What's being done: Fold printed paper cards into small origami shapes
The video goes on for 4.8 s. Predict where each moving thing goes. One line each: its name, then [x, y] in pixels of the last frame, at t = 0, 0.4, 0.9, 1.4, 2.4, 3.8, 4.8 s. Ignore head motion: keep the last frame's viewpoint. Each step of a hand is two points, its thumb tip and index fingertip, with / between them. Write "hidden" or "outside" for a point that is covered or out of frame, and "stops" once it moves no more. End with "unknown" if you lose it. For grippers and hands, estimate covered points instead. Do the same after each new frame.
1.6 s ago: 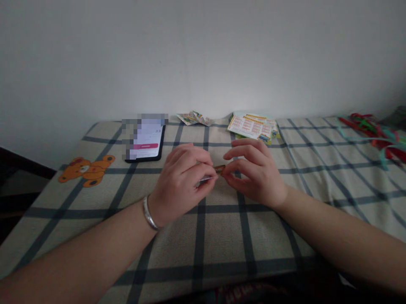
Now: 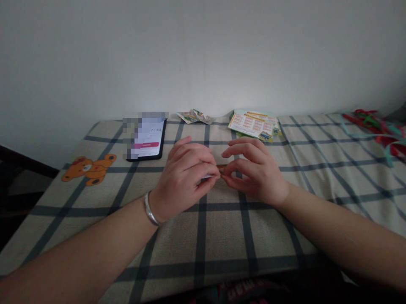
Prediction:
folded printed paper card: [217, 171] [217, 170] [214, 164] [214, 164] [218, 182] [219, 161] [218, 165]
left hand: [215, 174]/[217, 176] [214, 172]/[216, 175] [210, 170]/[215, 159] [207, 165]/[212, 160] [213, 175]/[226, 175] [213, 169]/[212, 160] [210, 167]/[208, 168]
right hand: [225, 174]/[228, 175] [227, 172]/[231, 174] [230, 164]/[229, 165] [232, 164]/[226, 157] [227, 161]/[220, 165] [226, 163]/[226, 161] [227, 165]/[227, 164]

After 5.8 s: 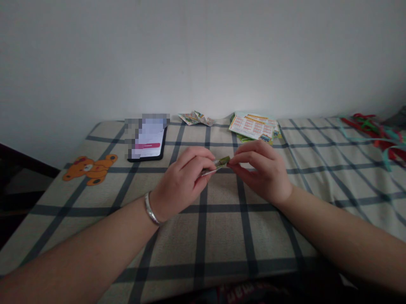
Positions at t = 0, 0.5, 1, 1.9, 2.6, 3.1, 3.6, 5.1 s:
folded printed paper card: [218, 165] [216, 168] [219, 170] [219, 171] [220, 169] [219, 173] [220, 171] [216, 171]
left hand: [209, 169]/[213, 170] [214, 172]/[212, 174] [211, 175]/[214, 178] [217, 174]/[215, 177] [215, 171]/[215, 175] [215, 173]/[215, 179] [214, 172]/[214, 177] [215, 173]/[214, 168]
right hand: [233, 165]/[230, 166] [233, 168]/[230, 167] [231, 171]/[230, 168] [225, 173]/[226, 174] [226, 172]/[225, 173] [226, 172]/[225, 175] [224, 172]/[229, 174] [224, 172]/[223, 172]

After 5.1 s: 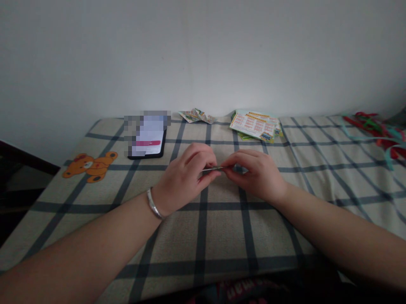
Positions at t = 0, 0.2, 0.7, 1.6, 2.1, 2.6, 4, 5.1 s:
folded printed paper card: [217, 169] [216, 163] [218, 162] [216, 167] [218, 167] [218, 168] [220, 169] [222, 159]
left hand: [215, 170]/[215, 166] [212, 165]/[213, 155] [214, 166]/[210, 165] [213, 165]/[213, 169] [211, 164]/[212, 169] [212, 166]/[212, 171] [213, 167]/[212, 173] [210, 166]/[220, 156]
right hand: [225, 170]/[224, 169] [229, 166]/[229, 165] [226, 167]/[228, 167] [225, 169]/[223, 169] [225, 164]/[222, 168] [226, 169]/[223, 170] [229, 173]/[227, 173] [230, 156]/[236, 147]

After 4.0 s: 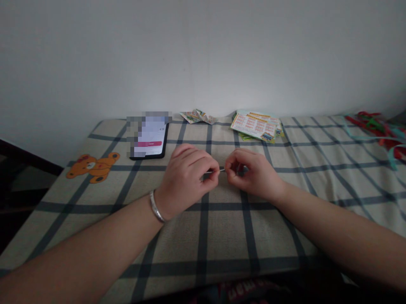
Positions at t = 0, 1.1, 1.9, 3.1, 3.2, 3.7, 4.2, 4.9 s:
folded printed paper card: [221, 170] [223, 160] [225, 171] [218, 154] [217, 153] [220, 160] [217, 164] [220, 171]
left hand: [214, 167]/[214, 174] [212, 166]/[221, 157] [211, 167]/[219, 165] [205, 157]/[207, 154] [204, 156]/[207, 153] [210, 166]/[212, 164] [210, 164]/[210, 167] [214, 170]/[215, 173]
right hand: [230, 173]/[228, 173] [231, 157]/[237, 148] [228, 162]/[230, 157] [231, 159]/[234, 158] [231, 158]/[235, 157] [229, 160]/[234, 160] [228, 166]/[229, 165] [228, 164]/[226, 172]

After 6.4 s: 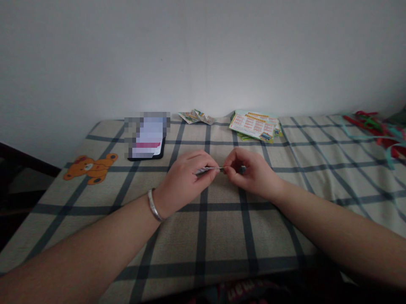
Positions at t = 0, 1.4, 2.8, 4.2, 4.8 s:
folded printed paper card: [217, 168] [217, 172] [218, 163] [217, 155] [217, 159]
left hand: [216, 169]/[216, 173] [213, 170]/[214, 174] [213, 163]/[217, 163] [208, 159]/[210, 157] [210, 158]/[213, 156]
right hand: [227, 172]/[228, 171] [229, 176]/[228, 174] [233, 166]/[232, 164] [224, 166]/[225, 165] [229, 165]/[227, 165]

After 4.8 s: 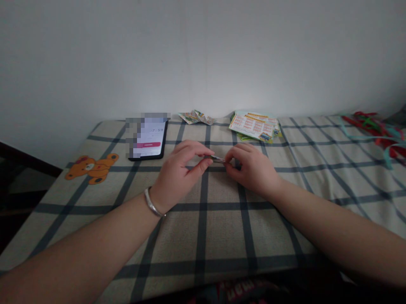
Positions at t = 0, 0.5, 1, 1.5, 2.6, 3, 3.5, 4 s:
left hand: [210, 158]/[212, 156] [204, 155]/[207, 155] [204, 154]/[208, 152] [207, 157]/[212, 150] [213, 164]/[218, 141] [214, 165]/[217, 149] [216, 170]/[222, 146] [211, 165]/[222, 153]
right hand: [228, 165]/[227, 165] [229, 163]/[225, 157] [223, 172]/[218, 167] [219, 172]/[215, 167] [220, 171]/[218, 163] [223, 165]/[221, 161] [222, 166]/[223, 164] [226, 166]/[224, 162]

